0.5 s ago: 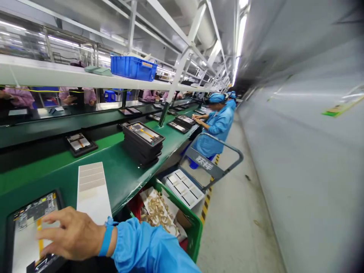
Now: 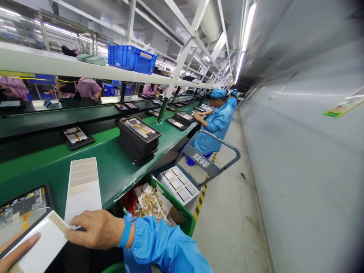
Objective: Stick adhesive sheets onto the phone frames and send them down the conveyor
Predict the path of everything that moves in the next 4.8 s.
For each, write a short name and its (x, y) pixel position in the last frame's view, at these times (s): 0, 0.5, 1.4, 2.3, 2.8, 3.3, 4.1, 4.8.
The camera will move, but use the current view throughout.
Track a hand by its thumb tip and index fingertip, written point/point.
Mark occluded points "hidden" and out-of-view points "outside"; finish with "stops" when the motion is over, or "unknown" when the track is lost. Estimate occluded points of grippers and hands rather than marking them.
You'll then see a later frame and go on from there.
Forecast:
flat silver battery: (39, 244) (41, 251) (47, 242) (86, 237) (69, 229) outside (29, 230) (33, 227)
tan adhesive backing strips: (59, 223) (62, 227) (34, 266) (152, 194) hidden hidden hidden hidden
right hand: (71, 240)/(73, 233) (74, 241)/(81, 243) outside (145, 200)/(144, 201) (78, 232)/(68, 222) (26, 240)/(15, 230) (43, 190)/(45, 187) (40, 212)/(36, 214)

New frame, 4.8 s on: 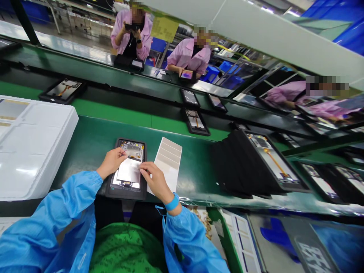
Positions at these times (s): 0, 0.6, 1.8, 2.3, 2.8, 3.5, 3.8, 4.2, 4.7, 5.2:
black phone frame with orange flex cable: (63, 91) (63, 91) (63, 91) (83, 97) (112, 106) (120, 166) stops
flat silver battery: (129, 170) (128, 170) (152, 111) stops
white sheet of beige adhesive strips: (167, 165) (167, 165) hidden hidden (169, 173) (166, 171) (166, 173) (167, 173) (163, 170) (163, 170)
right hand: (143, 170)/(139, 168) (137, 176)/(133, 173) unknown

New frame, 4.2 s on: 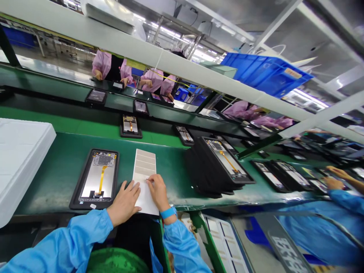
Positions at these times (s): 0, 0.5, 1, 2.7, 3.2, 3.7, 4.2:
flat silver battery: hidden hidden hidden outside (56, 197) (112, 203) (125, 209)
tan adhesive backing strips: hidden hidden hidden hidden (74, 185) (124, 198) (125, 217)
left hand: (141, 208)/(144, 191) (112, 192)/(118, 184) (92, 176)/(98, 170) outside (50, 188)/(52, 183) (119, 196)/(117, 189) (126, 198)/(128, 188)
right hand: (150, 181)/(149, 182) (112, 161)/(115, 157) (102, 161)/(104, 158) unknown

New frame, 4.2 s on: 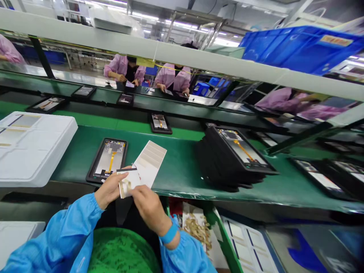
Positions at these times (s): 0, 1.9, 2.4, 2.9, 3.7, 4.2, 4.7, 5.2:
flat silver battery: (130, 182) (150, 202) (129, 188) (96, 173) (91, 169) (104, 162) (112, 161) (112, 160)
left hand: (131, 173)/(134, 168) (146, 179)/(155, 184) (126, 177)/(130, 172) (93, 163)/(93, 161) (90, 157)/(91, 158) (102, 150)/(102, 151) (112, 149)/(110, 150) (112, 149)/(110, 149)
right hand: (139, 194)/(133, 192) (157, 216)/(160, 200) (138, 186)/(132, 184) (178, 204)/(178, 200) (114, 162)/(111, 160) (119, 148)/(118, 147) (133, 147)/(131, 149) (126, 152)/(124, 153)

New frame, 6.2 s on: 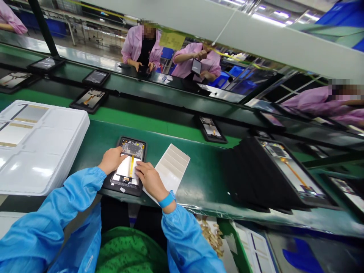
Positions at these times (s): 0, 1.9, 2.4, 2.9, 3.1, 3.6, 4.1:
black phone frame with orange flex cable: (90, 99) hidden hidden (136, 124) (143, 166) (145, 176) (145, 176)
flat silver battery: (128, 168) (167, 118) stops
white sheet of beige adhesive strips: (168, 173) (168, 173) (174, 176) (179, 180) (183, 184) (182, 185) (180, 182)

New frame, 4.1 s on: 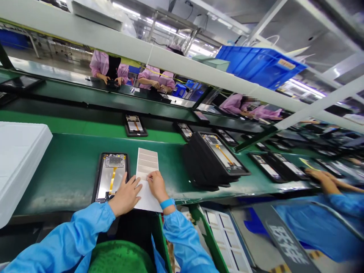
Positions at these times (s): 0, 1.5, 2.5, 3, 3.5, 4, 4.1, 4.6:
flat silver battery: hidden hidden hidden outside (1, 182) (80, 193) (94, 198) (125, 215)
tan adhesive backing strips: hidden hidden hidden hidden hidden (97, 180) (109, 185) (139, 195)
left hand: (142, 198)/(145, 186) (100, 183)/(109, 176) (109, 175)/(113, 168) (71, 168)/(72, 164) unknown
right hand: (150, 179)/(148, 177) (115, 164)/(115, 166) (114, 162)/(114, 161) (119, 159)/(119, 157) (124, 186)/(123, 184) (113, 198)/(106, 194) (119, 198)/(113, 197) (150, 193)/(148, 196)

